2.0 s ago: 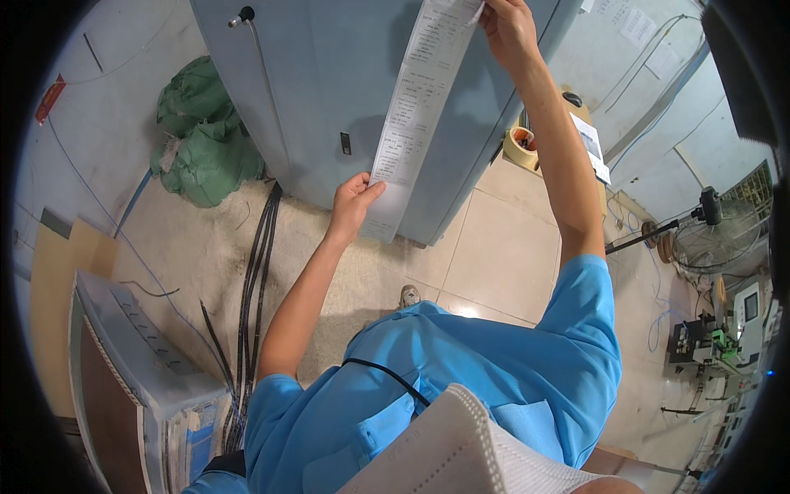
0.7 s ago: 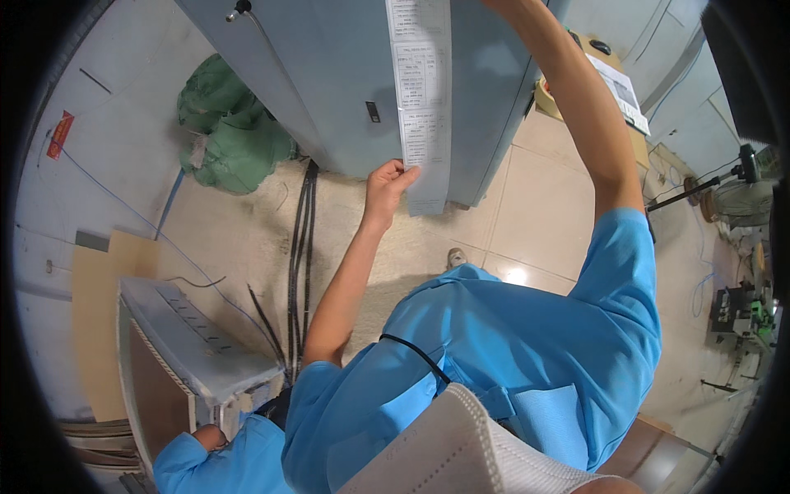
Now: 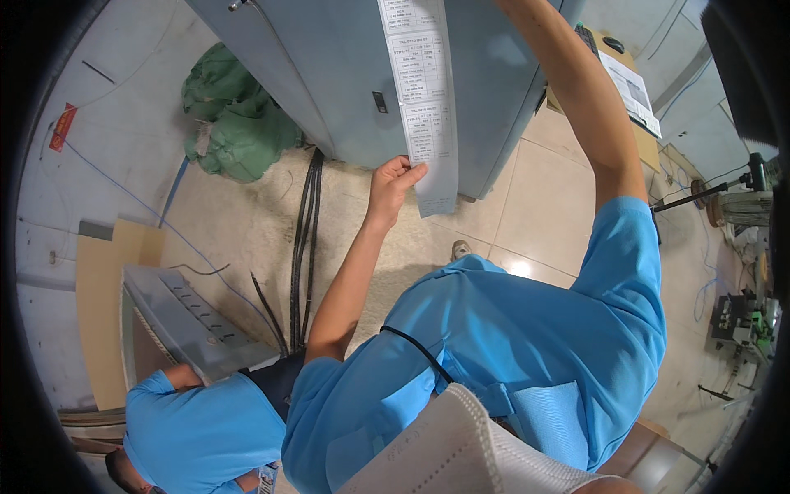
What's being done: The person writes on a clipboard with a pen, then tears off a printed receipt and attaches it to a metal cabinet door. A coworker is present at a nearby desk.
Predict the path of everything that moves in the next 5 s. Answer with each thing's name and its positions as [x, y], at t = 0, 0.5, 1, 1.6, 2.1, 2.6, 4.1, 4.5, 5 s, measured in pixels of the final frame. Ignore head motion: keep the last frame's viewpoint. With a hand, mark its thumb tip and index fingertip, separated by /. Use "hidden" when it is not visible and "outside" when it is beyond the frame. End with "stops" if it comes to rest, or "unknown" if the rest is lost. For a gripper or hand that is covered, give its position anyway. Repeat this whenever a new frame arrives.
long white strip of printed labels: [422, 86] [421, 89] [428, 102] [430, 107] [424, 103] [442, 72] [449, 36] [487, 28] [476, 26]
left hand: [424, 167]/[426, 166] [423, 165]/[424, 167] [423, 168]/[426, 169] [421, 169]/[423, 170] [410, 155]/[414, 155] [328, 121]/[327, 119] outside outside outside
right hand: outside outside outside outside outside [606, 50]/[599, 51] outside outside outside

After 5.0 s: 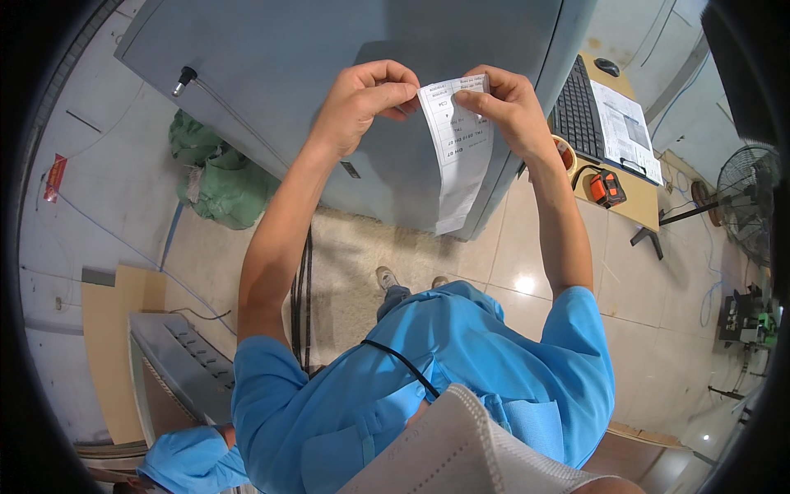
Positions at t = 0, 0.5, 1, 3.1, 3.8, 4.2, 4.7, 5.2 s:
long white strip of printed labels: [460, 151] [462, 151] [453, 160] [484, 85] [467, 91] [458, 84] [448, 63] [447, 63]
left hand: [410, 85]/[417, 89] [436, 93]/[449, 98] [438, 82]/[446, 92] [459, 112]/[457, 108] [442, 141]/[445, 134] stops
right hand: [459, 99]/[456, 96] [461, 95]/[461, 70] [460, 90]/[455, 82] outside [470, 153]/[467, 150] [464, 155]/[460, 151] [473, 145]/[467, 139] [478, 148]/[473, 142]

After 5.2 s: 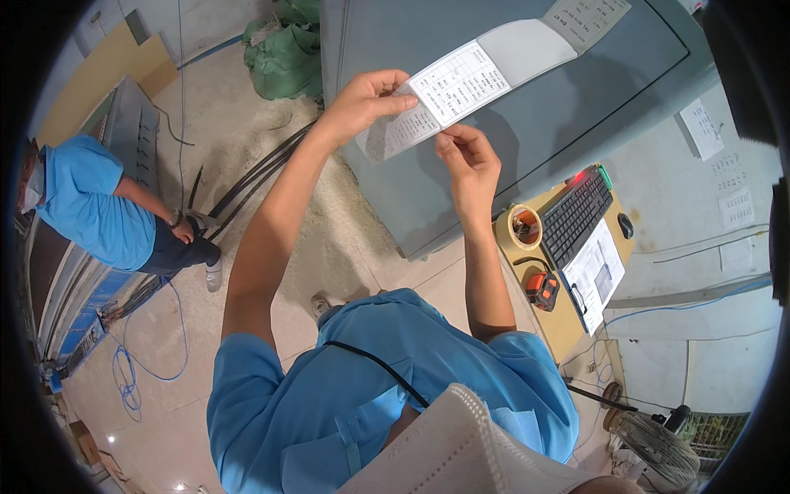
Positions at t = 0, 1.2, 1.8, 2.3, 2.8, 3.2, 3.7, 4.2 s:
long white strip of printed labels: [494, 68] [496, 66] [523, 103] [554, 113] [554, 113] hidden hidden hidden
small white printed label: hidden hidden [517, 98] [430, 94] [220, 173] [192, 132] [153, 127] [114, 126]
left hand: [416, 101]/[421, 97] [436, 110]/[444, 102] [466, 125]/[477, 114] [416, 128]/[411, 109] [209, 193]/[216, 191] [181, 141]/[181, 140] [146, 136]/[142, 137] [107, 134]/[104, 139]
right hand: [444, 139]/[445, 132] [445, 118]/[459, 107] [541, 124]/[536, 117] [459, 118]/[458, 116] [220, 180]/[221, 178] [198, 124]/[200, 127] [160, 118]/[162, 118] [120, 118]/[123, 119]

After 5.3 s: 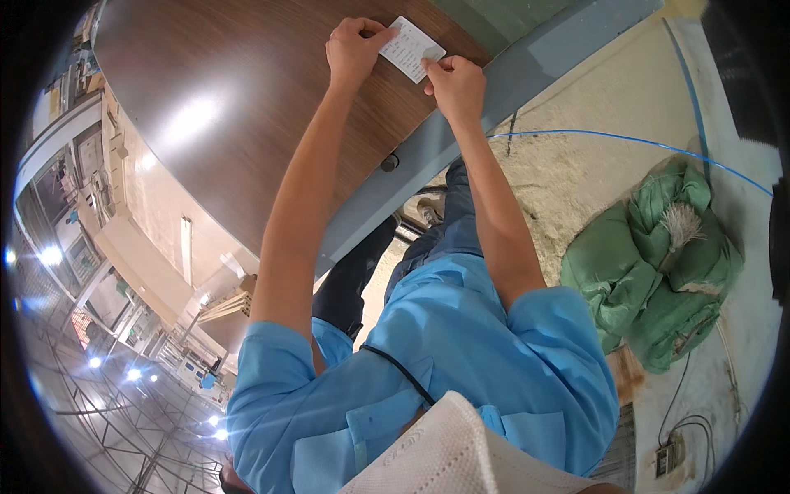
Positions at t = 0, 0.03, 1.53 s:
small white printed label: [411, 49] [411, 50] [428, 47]
left hand: [396, 32]/[382, 34] [397, 33]/[383, 34] [406, 240]/[400, 226]
right hand: [424, 62]/[432, 73] [424, 62]/[432, 74] [385, 41]/[414, 6]

